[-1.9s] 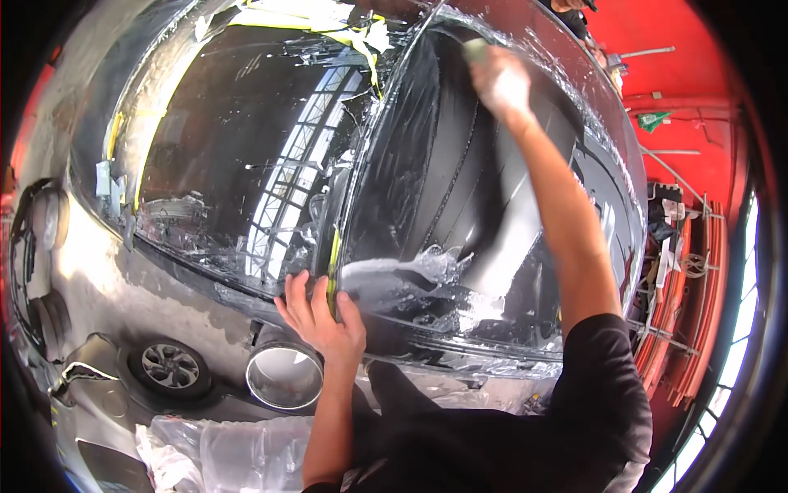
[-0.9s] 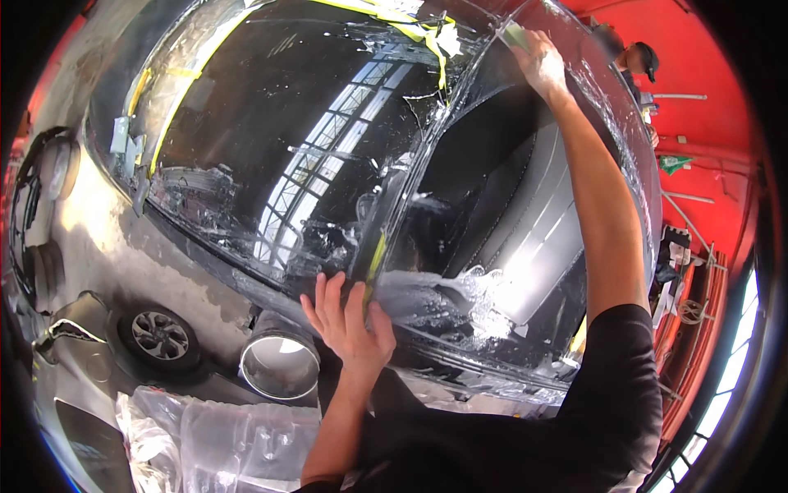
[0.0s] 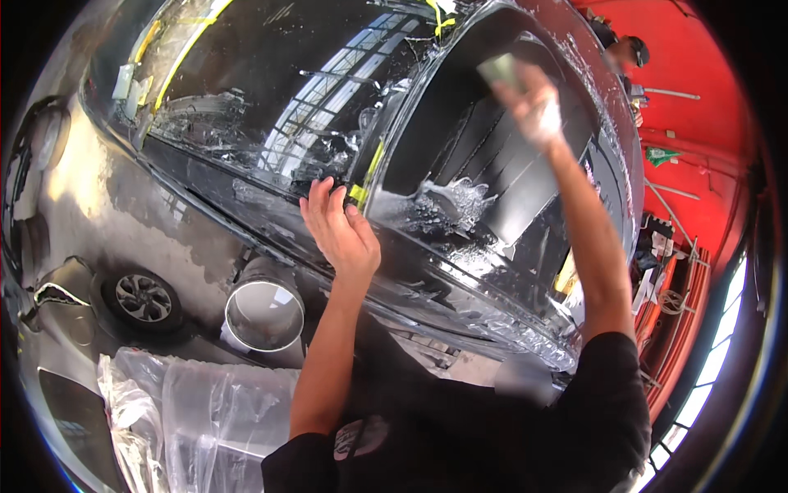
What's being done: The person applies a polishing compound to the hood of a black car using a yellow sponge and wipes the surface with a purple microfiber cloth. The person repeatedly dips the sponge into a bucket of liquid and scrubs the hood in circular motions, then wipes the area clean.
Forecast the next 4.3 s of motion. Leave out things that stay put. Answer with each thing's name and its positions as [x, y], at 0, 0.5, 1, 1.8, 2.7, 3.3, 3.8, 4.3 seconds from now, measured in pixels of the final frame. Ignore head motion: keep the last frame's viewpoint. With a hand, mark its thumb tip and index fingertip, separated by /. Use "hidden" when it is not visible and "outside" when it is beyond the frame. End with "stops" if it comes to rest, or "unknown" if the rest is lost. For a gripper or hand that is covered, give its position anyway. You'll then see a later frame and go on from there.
olive-green sponge block: [500, 71] [398, 161] [583, 179] [506, 183] [570, 232] [584, 254] [579, 303] [560, 314]
yellow sandpaper sheet: [566, 274] [566, 274] [566, 274] [566, 274] [557, 242] [577, 265] [564, 323] [558, 342]
purple microfiber cloth: [589, 176] [589, 176] [553, 178] [506, 181] [602, 231] stops
left hand: [351, 208]/[342, 187] [347, 205]/[337, 186] [352, 202]/[344, 182] [361, 185]/[343, 166] [456, 326]/[460, 314] [508, 310]/[507, 290] [552, 298]/[559, 284] [544, 313]/[554, 301]
right hand: [496, 83]/[508, 69] [409, 180]/[413, 150] [574, 181]/[587, 177] [499, 198]/[510, 178] [556, 241]/[573, 228] [574, 262]/[593, 245] [568, 309]/[591, 289] [552, 322]/[583, 299]

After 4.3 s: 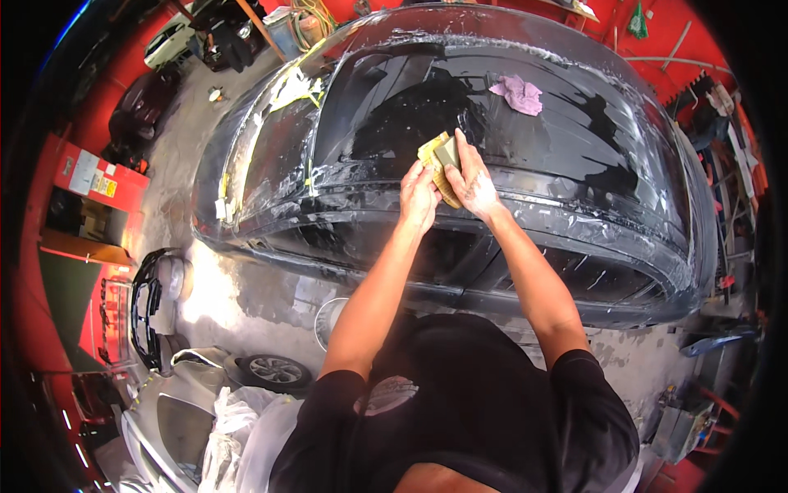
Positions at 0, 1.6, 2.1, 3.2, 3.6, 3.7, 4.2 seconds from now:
olive-green sponge block: [448, 155] [556, 148] [558, 154] [465, 107] [462, 108] [461, 108] [399, 131]
yellow sandpaper sheet: [440, 166] [549, 145] [554, 148] hidden hidden hidden [390, 132]
purple microfiber cloth: [518, 94] [516, 93] [473, 124] [364, 339] [372, 341] [368, 347] [337, 205]
left hand: [429, 164]/[436, 153] [522, 117]/[518, 97] [482, 132]/[484, 117] [363, 340]/[358, 337] [370, 343]/[370, 342] [368, 343]/[370, 342] [334, 204]/[325, 191]
right hand: [448, 165]/[458, 130] [552, 168]/[557, 143] [550, 168]/[556, 146] [473, 115]/[465, 100] [489, 118]/[486, 103] [472, 126]/[469, 107] [406, 146]/[396, 128]

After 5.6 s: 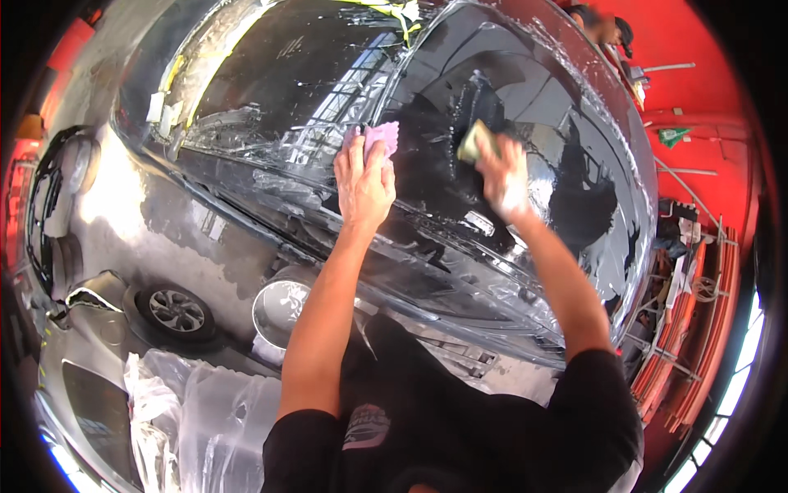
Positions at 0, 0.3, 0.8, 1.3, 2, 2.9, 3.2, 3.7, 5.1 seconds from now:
olive-green sponge block: [480, 144] [471, 146] [465, 167] [446, 157] [459, 58] [459, 61] [466, 75] [475, 64] [510, 66]
yellow sandpaper sheet: [473, 143] [464, 145] [456, 166] [438, 157] [453, 58] [453, 60] [458, 75] [469, 63] [504, 65]
right hand: [484, 158]/[481, 129] [475, 169]/[472, 140] [466, 173]/[460, 145] [449, 168]/[437, 141] [454, 82]/[454, 57] [457, 86]/[455, 61] [469, 96]/[463, 72] [474, 88]/[471, 65] [503, 88]/[505, 67]

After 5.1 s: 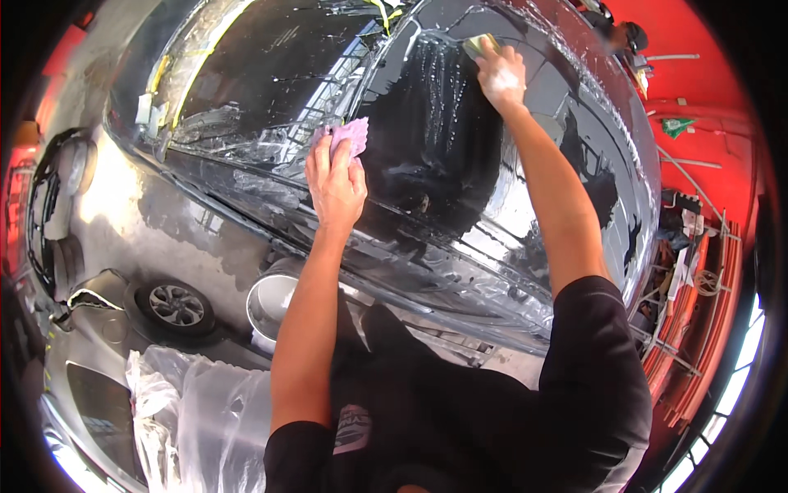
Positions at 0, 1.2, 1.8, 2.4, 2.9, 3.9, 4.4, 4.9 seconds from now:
olive-green sponge block: [483, 47] [407, 135] [413, 26] [365, 120] [390, 153] [451, 163] [448, 157] [464, 166]
yellow sandpaper sheet: [477, 46] [398, 136] [407, 27] [358, 121] [381, 153] [440, 163] [439, 157] [456, 165]
purple microfiber cloth: [346, 137] [334, 142] [330, 141] [317, 142] stops
left hand: [349, 161]/[345, 141] [342, 165]/[337, 144] [346, 160]/[335, 139] [329, 159]/[316, 140] [332, 158]/[317, 137] [333, 160]/[324, 141] stops
right hand: [477, 70]/[478, 48] [413, 142]/[395, 119] [417, 53]/[408, 31] [377, 139]/[359, 110] [401, 157]/[377, 135] [457, 172]/[441, 146] [454, 164]/[438, 140] [471, 172]/[456, 146]

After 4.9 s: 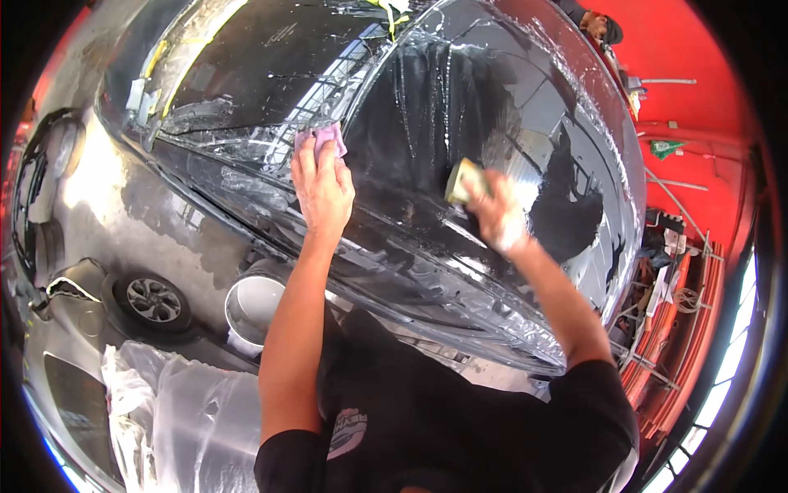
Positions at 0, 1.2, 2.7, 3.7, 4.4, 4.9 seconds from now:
olive-green sponge block: [468, 184] [448, 60] [415, 137] [486, 87] [494, 200] [491, 187]
yellow sandpaper sheet: [459, 182] [441, 59] [406, 135] [479, 83] [487, 195] [483, 183]
right hand: [473, 191]/[463, 163] [449, 89]/[441, 65] [423, 162]/[408, 136] [490, 118]/[492, 90] [497, 212]/[501, 180] [495, 192]/[497, 161]

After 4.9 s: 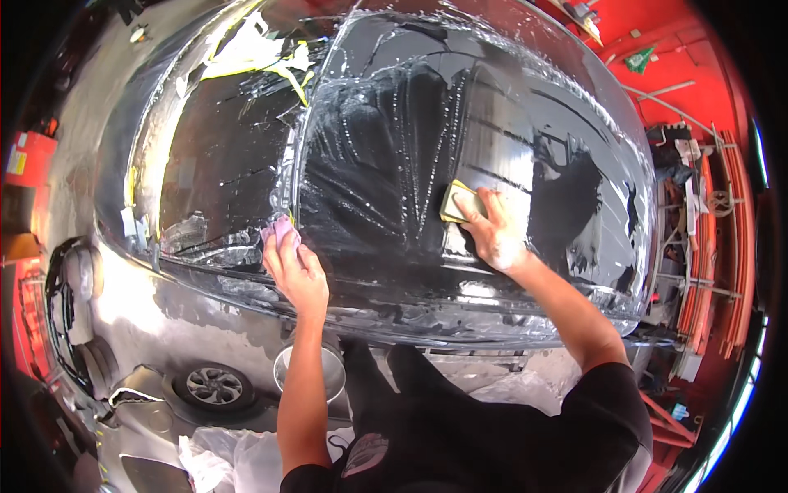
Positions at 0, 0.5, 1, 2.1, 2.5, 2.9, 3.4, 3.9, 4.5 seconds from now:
olive-green sponge block: [463, 203] [444, 166] [412, 171] [354, 73] [364, 85] [355, 76] [358, 44] [373, 16] [380, 34]
yellow sandpaper sheet: [453, 202] [435, 165] [403, 172] [349, 74] [357, 88] [348, 78] [353, 45] [369, 17] [375, 35]
purple microfiber cloth: [281, 233] [284, 233] [285, 234] [290, 236] [291, 236] stops
left hand: [300, 249]/[291, 233] [305, 248]/[294, 233] [307, 249]/[296, 234] [317, 250]/[308, 234] [318, 252]/[307, 235] stops
right hand: [470, 205]/[457, 176] [451, 173]/[435, 144] [425, 175]/[401, 148] [371, 88]/[358, 68] [369, 95]/[357, 68] [354, 84]/[346, 63] [364, 55]/[357, 39] [366, 36]/[367, 22] [381, 51]/[381, 31]

